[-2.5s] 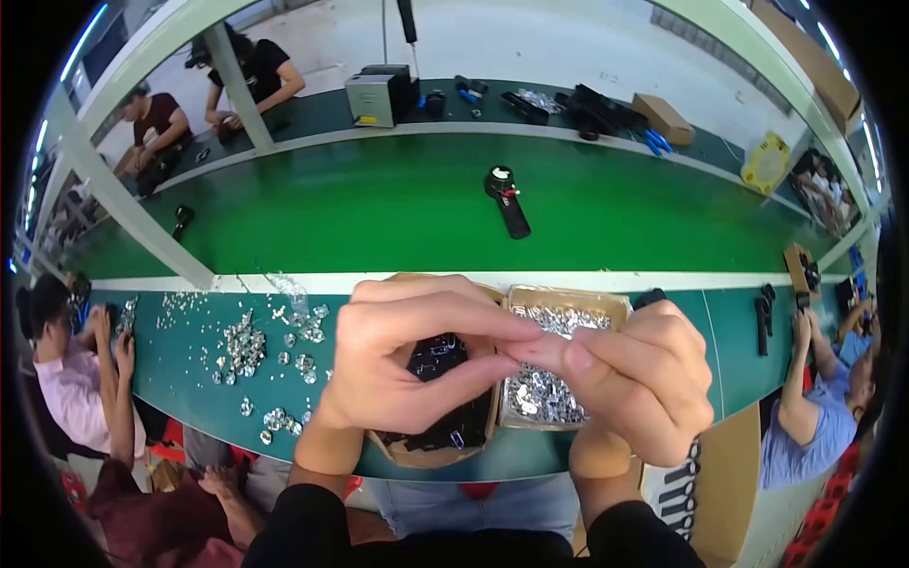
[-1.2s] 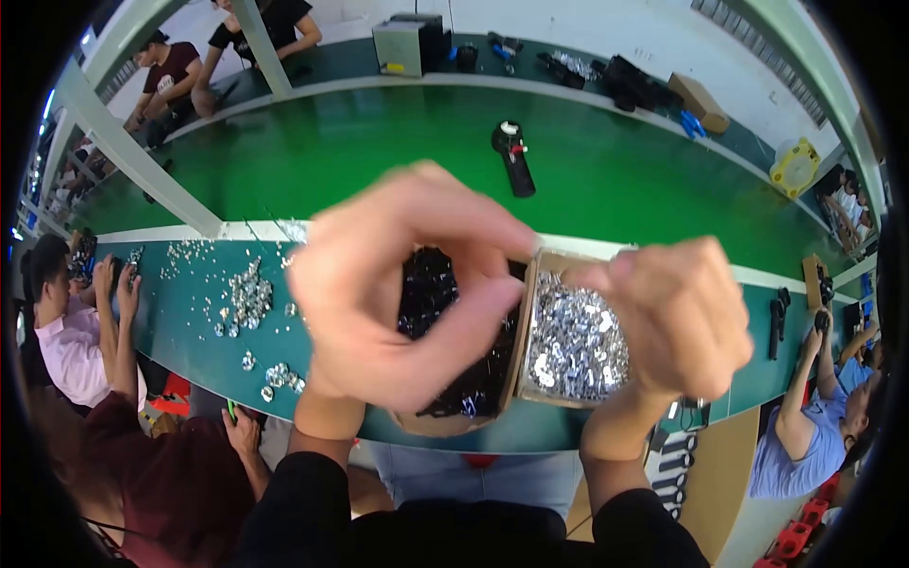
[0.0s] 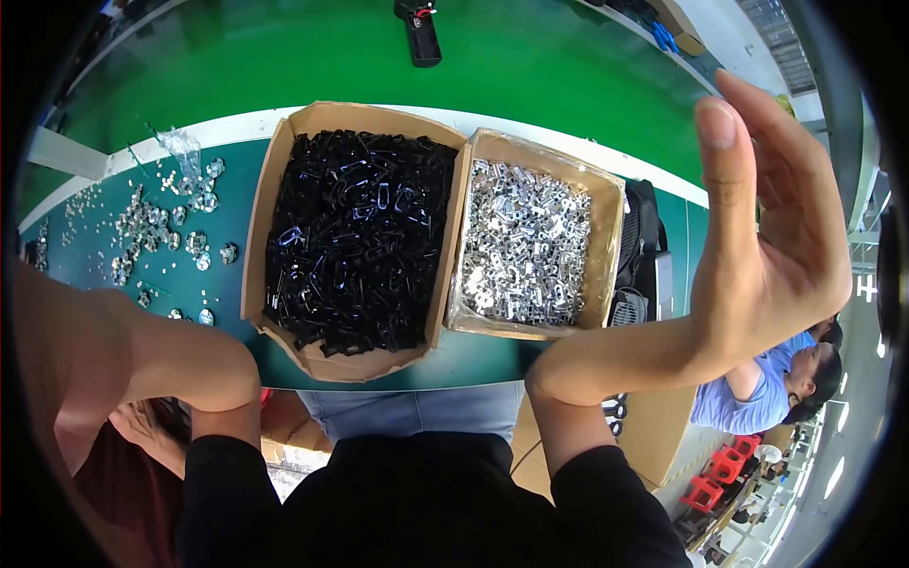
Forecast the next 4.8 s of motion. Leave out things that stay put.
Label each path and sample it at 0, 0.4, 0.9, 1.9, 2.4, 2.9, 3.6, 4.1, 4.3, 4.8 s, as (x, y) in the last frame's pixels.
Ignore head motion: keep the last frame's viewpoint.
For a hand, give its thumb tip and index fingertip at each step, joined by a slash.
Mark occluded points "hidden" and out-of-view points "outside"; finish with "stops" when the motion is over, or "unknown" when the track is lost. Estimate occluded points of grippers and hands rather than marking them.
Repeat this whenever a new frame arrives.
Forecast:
black handheld fan assembly: hidden hidden hidden hidden hidden (695, 236) (491, 141) (393, 149) (383, 252) outside
left hand: (46, 326)/(33, 301) (77, 324)/(54, 278) unknown
right hand: (711, 92)/(737, 73) (690, 95)/(717, 77) (678, 125)/(707, 106) (664, 124)/(695, 98) (729, 222)/(743, 197) (684, 252)/(702, 248) (494, 241)/(558, 52) (501, 156)/(530, 37) (469, 159)/(510, 45) (421, 142)/(421, 86)

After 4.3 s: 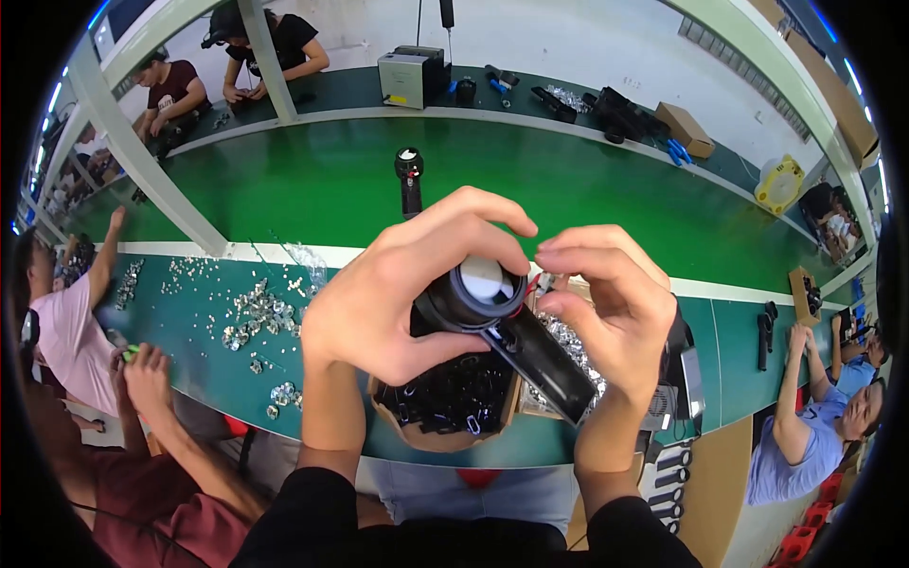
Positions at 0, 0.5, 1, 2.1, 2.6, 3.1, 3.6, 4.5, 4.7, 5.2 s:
black handheld fan assembly: (504, 327) (492, 195) (470, 231) (502, 253) (498, 251) (499, 263) (503, 277) (537, 269) (545, 267) (518, 262)
left hand: (488, 346)/(513, 271) (420, 148)/(443, 188) (435, 163)/(437, 174) (493, 212)/(478, 226) (491, 217)/(485, 225) (511, 239)/(499, 231) (504, 257)/(498, 246) (535, 279)/(519, 140) (540, 281)/(522, 142) (512, 281)/(510, 156)
right hand: (532, 296)/(542, 256) (505, 288)/(503, 254) (464, 365)/(462, 354) (530, 273)/(535, 256) (521, 274)/(526, 265) (522, 277)/(525, 271) (526, 275)/(536, 242) (551, 295)/(543, 217) (554, 285)/(565, 213) (534, 267)/(510, 241)

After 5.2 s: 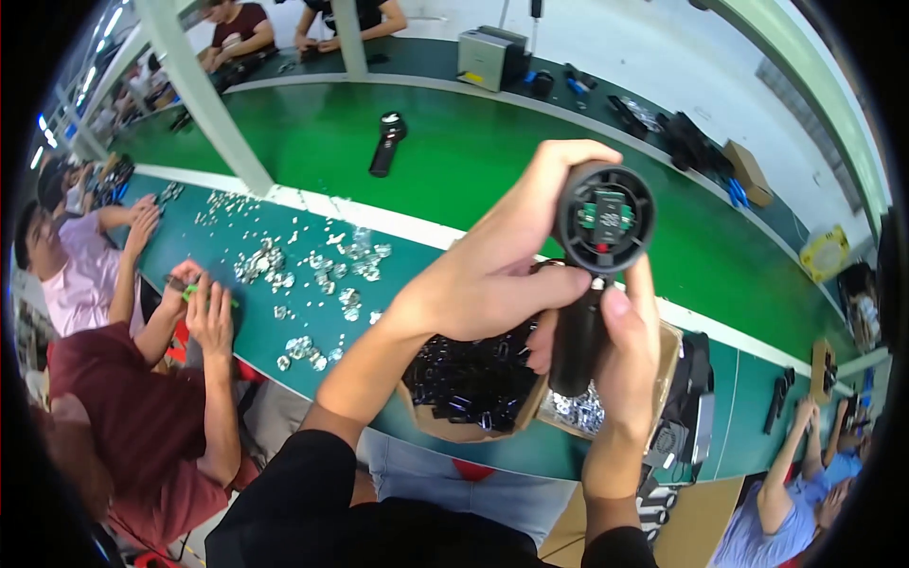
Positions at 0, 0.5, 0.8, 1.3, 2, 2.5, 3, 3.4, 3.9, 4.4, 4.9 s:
black handheld fan assembly: (594, 270) (606, 277) (618, 270) (591, 262) (626, 264) (645, 298) (652, 297) (651, 301) (652, 304) (653, 308) (653, 312)
small silver button: hidden hidden hidden hidden (743, 362) (651, 304) (637, 308) hidden hidden hidden hidden
left hand: (588, 289)/(609, 160) (585, 276)/(608, 158) (600, 307)/(614, 179) (550, 292)/(612, 190) (582, 291)/(611, 250) (581, 327)/(618, 331) (593, 325)/(624, 344) (594, 331)/(626, 351) unknown
right hand: (610, 280)/(586, 246) (603, 277)/(592, 257) (597, 308)/(629, 264) (597, 356)/(599, 345) (723, 361)/(754, 354) (657, 319)/(675, 306) (649, 318)/(662, 300) (645, 321)/(668, 317) (644, 321)/(670, 325) stops

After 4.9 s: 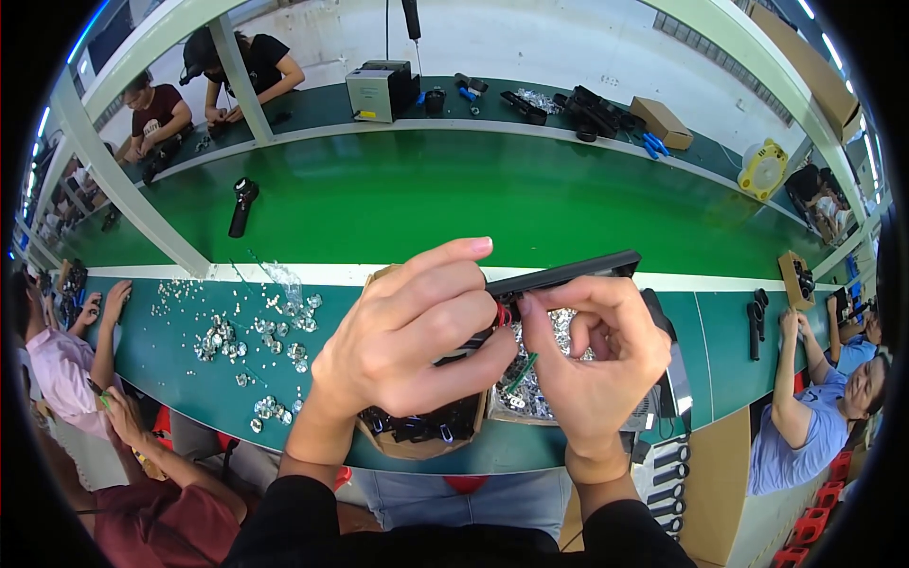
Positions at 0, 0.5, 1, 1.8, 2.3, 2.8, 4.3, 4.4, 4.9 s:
black handheld fan assembly: (511, 290) (514, 303) (484, 293) (498, 182) (465, 181) stops
silver plastic sprue of buttons: hidden hidden hidden hidden hidden hidden (329, 555) (323, 559) outside
left hand: (482, 338)/(510, 343) (478, 339)/(502, 338) (460, 315)/(466, 220) (325, 255)/(260, 169) (295, 262)/(253, 188) (491, 494)/(500, 482) (343, 543)/(352, 551) (334, 547)/(346, 551) outside
right hand: (529, 302)/(557, 294) (555, 310)/(583, 297) (532, 335)/(529, 280) (489, 207)/(514, 185) (701, 348)/(704, 340) (670, 485)/(671, 483) (520, 518)/(511, 502) (519, 517)/(510, 500) (511, 504)/(498, 491)

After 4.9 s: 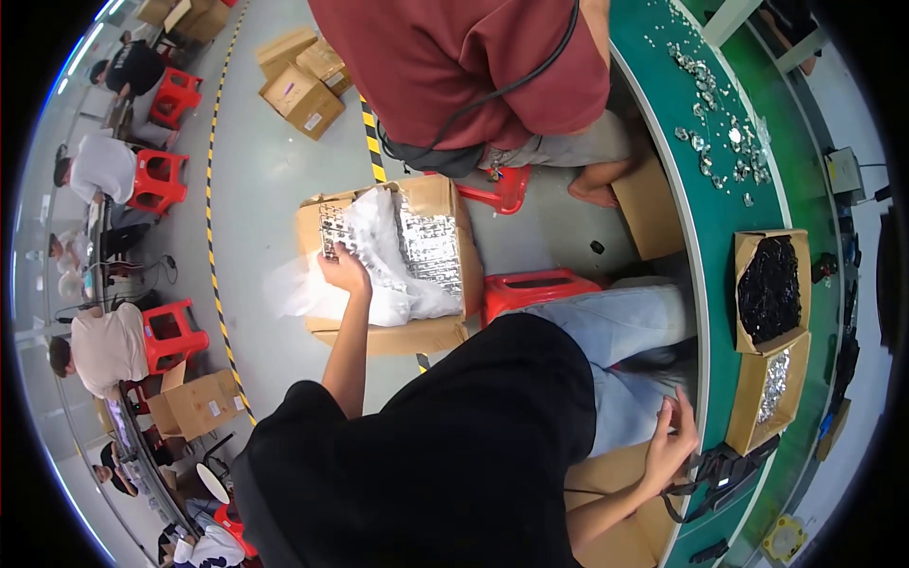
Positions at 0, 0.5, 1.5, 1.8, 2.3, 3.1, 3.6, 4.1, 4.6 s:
silver plastic sprue of buttons: (337, 229) (324, 214) (796, 371) (776, 369) (773, 368) (769, 370) (771, 369) (770, 366) (773, 357)
left hand: (340, 243)/(336, 245) (326, 248)/(321, 240) (819, 344)/(817, 343) (797, 339)/(793, 333) (790, 338)/(791, 325) (782, 346)/(781, 348) (786, 344)/(787, 345) (781, 346)/(783, 334) (782, 335)/(784, 322)
right hand: (669, 404)/(677, 387) (660, 375)/(668, 355) (799, 408)/(798, 401) (783, 406)/(782, 404) (770, 418)/(776, 411) (759, 415)/(762, 410) (754, 415)/(754, 407) (758, 422)/(767, 413) (757, 407)/(752, 399)

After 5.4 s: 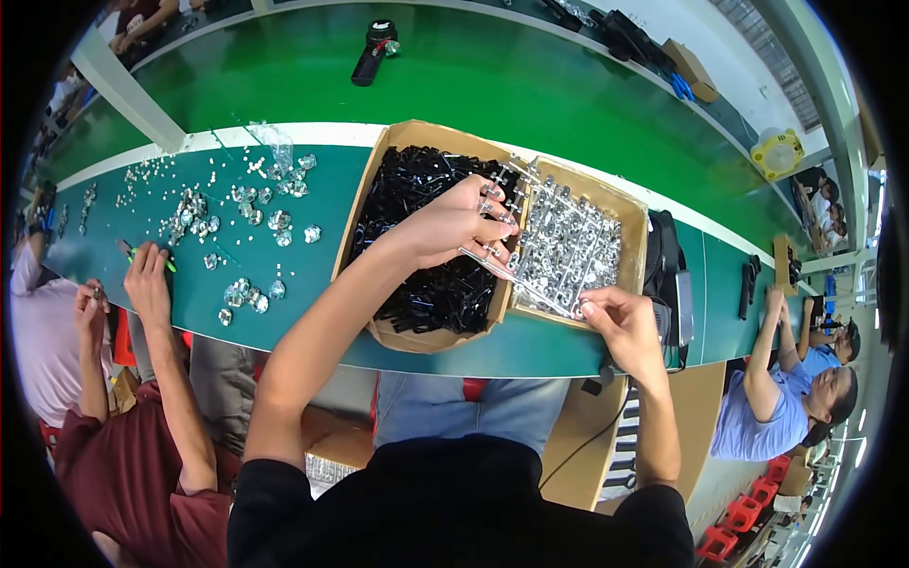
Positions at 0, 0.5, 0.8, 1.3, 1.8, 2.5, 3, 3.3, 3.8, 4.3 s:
silver plastic sprue of buttons: (537, 236) (536, 239) (533, 243) (551, 231) (561, 221) (561, 192) (562, 184) (556, 183) (554, 167) (555, 196)
left hand: (511, 229)/(504, 200) (512, 230)/(502, 205) (510, 235)/(499, 208) (527, 231)/(517, 187) (543, 237)/(520, 202) (531, 184)/(527, 162) (537, 189)/(524, 159) (537, 189)/(538, 174) (531, 187)/(513, 158) (527, 210)/(504, 182)
right hand: (585, 306)/(580, 300) (584, 311)/(590, 306) (579, 312)/(584, 313) (569, 289)/(567, 272) (597, 248)/(595, 240) (591, 228)/(599, 218) (599, 225)/(592, 212) (595, 229)/(588, 215) (586, 216)/(580, 197) (583, 218)/(583, 209)

